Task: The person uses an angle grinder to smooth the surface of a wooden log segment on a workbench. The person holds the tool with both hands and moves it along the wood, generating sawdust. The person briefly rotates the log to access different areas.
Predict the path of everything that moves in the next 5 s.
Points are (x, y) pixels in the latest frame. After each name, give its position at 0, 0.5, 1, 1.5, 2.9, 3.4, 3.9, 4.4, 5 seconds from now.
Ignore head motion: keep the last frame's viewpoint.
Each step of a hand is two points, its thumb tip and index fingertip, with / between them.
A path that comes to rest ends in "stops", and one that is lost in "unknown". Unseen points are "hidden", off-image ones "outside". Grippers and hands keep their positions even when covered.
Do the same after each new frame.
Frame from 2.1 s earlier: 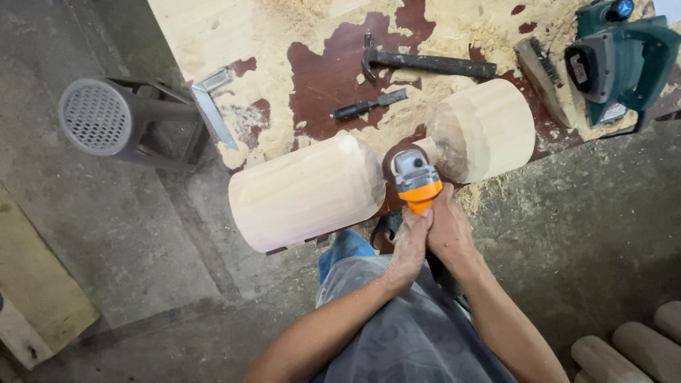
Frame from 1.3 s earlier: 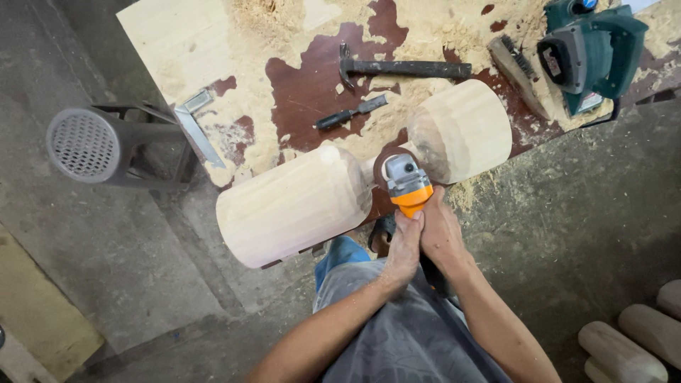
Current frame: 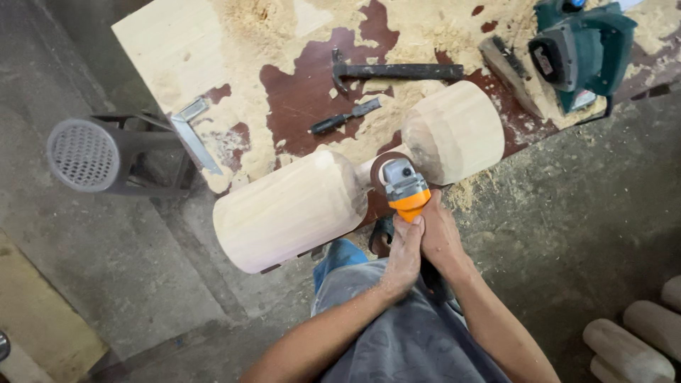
orange angle grinder: (409, 199) (415, 199) (408, 203) (417, 190) (403, 185) (404, 179) (400, 180) (409, 196) (403, 204)
left hand: (416, 221)/(417, 210) (417, 223)/(422, 211) (414, 223)/(414, 207) (423, 213)/(426, 206) (413, 202)/(414, 203) (411, 195)/(421, 191) (405, 198)/(413, 195) (417, 218)/(417, 209) (412, 226)/(401, 207)
right hand: (398, 214)/(425, 199) (404, 217)/(433, 199) (400, 215)/(424, 198) (408, 207)/(442, 177) (393, 205)/(420, 186) (395, 199)/(428, 172) (388, 201)/(416, 179) (397, 214)/(427, 199) (394, 219)/(420, 201)

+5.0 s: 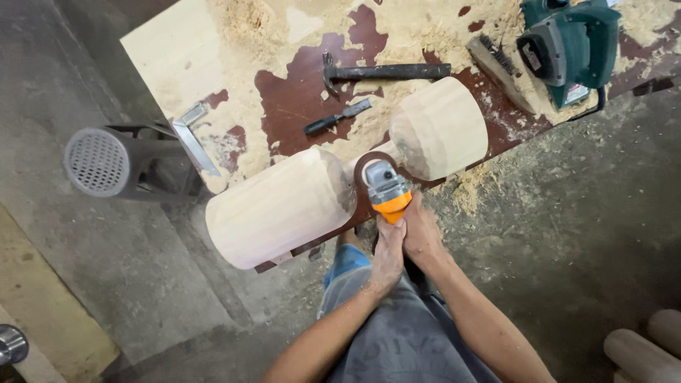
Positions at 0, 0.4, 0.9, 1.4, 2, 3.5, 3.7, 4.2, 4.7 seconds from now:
orange angle grinder: (392, 202) (398, 198) (393, 179) (383, 167) (395, 202) (391, 213) (396, 213) (389, 208) (389, 207)
left hand: (399, 222)/(391, 206) (404, 221)/(399, 209) (402, 202)/(407, 200) (391, 184)/(408, 185) (405, 225)/(408, 219) (397, 232)/(398, 217) (400, 232)/(399, 211) (395, 227)/(397, 208) (393, 226)/(395, 209)
right hand: (382, 216)/(408, 199) (383, 214)/(413, 196) (381, 199)/(411, 185) (372, 190)/(405, 173) (382, 213)/(412, 199) (380, 228)/(407, 208) (383, 227)/(411, 208) (378, 224)/(408, 202) (378, 225)/(406, 204)

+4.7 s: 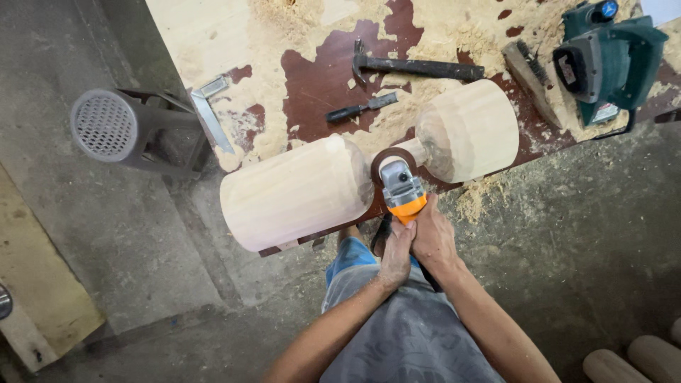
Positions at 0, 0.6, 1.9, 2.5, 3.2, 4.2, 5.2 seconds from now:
right hand: (394, 219)/(424, 202) (391, 207)/(421, 190) (403, 210)/(427, 198) (391, 221)/(417, 201) (400, 217)/(422, 198) (403, 210)/(428, 199) (411, 209)/(430, 195)

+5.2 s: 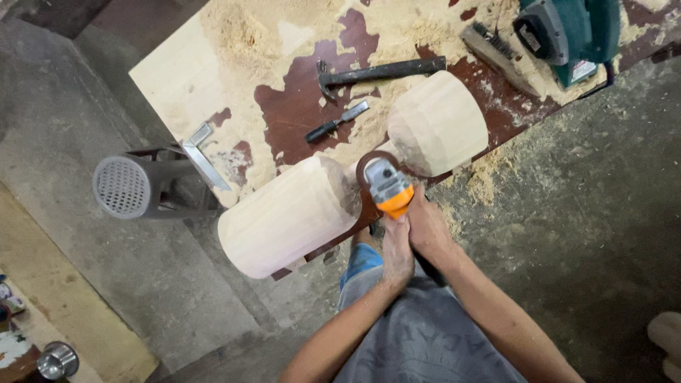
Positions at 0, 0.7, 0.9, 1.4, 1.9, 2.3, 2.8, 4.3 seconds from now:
orange angle grinder: (395, 200) (392, 193) (388, 194) (385, 190) (431, 237) (461, 261) (477, 267) (385, 194)
left hand: (401, 218)/(402, 205) (400, 213)/(401, 204) (395, 215)/(397, 205) (392, 211)/(398, 201) (358, 199)/(361, 210) (375, 175)/(374, 152) (368, 188)/(363, 161) (389, 206)/(404, 200)
right hand: (398, 212)/(415, 194) (383, 211)/(412, 192) (379, 213)/(408, 192) (376, 206)/(405, 190) (419, 255)/(451, 230) (446, 275)/(479, 255) (461, 281)/(493, 258) (375, 209)/(405, 192)

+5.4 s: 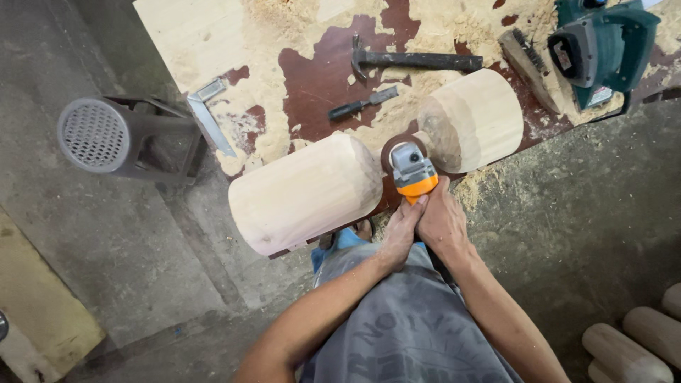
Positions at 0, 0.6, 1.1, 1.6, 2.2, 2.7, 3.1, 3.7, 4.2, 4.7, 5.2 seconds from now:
orange angle grinder: (417, 184) (414, 171) (410, 162) (410, 156) (412, 160) (421, 181) (428, 182) (420, 186) (421, 186) (418, 189) (413, 194)
left hand: (421, 199)/(428, 193) (418, 185)/(430, 182) (413, 175)/(431, 184) (412, 166)/(431, 174) (418, 171)/(436, 186) (423, 195)/(432, 197) (429, 197)/(434, 197) (422, 203)/(421, 200) (426, 203)/(427, 199) (422, 208)/(422, 204) (419, 211)/(420, 203)
right hand: (404, 199)/(435, 184) (405, 188)/(438, 177) (410, 180)/(436, 169) (419, 171)/(443, 152) (416, 176)/(440, 161) (410, 197)/(443, 184) (411, 198)/(444, 183) (405, 202)/(439, 187) (407, 202)/(441, 189) (408, 206)/(438, 195) (406, 211)/(432, 200)

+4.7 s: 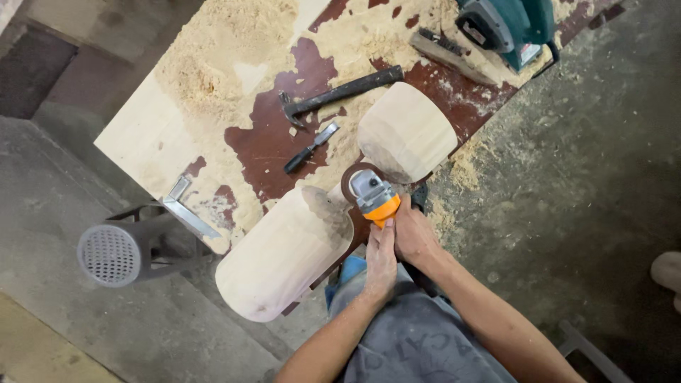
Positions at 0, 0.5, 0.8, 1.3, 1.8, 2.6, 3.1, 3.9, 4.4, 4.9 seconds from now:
left hand: (386, 227)/(391, 219) (386, 230)/(389, 219) (382, 226)/(387, 212) (375, 216)/(389, 208) (382, 211)/(393, 211) (382, 216)/(393, 206) (388, 226)/(398, 220) (393, 233)/(398, 221) (391, 231)/(398, 216) (387, 224)/(395, 211)

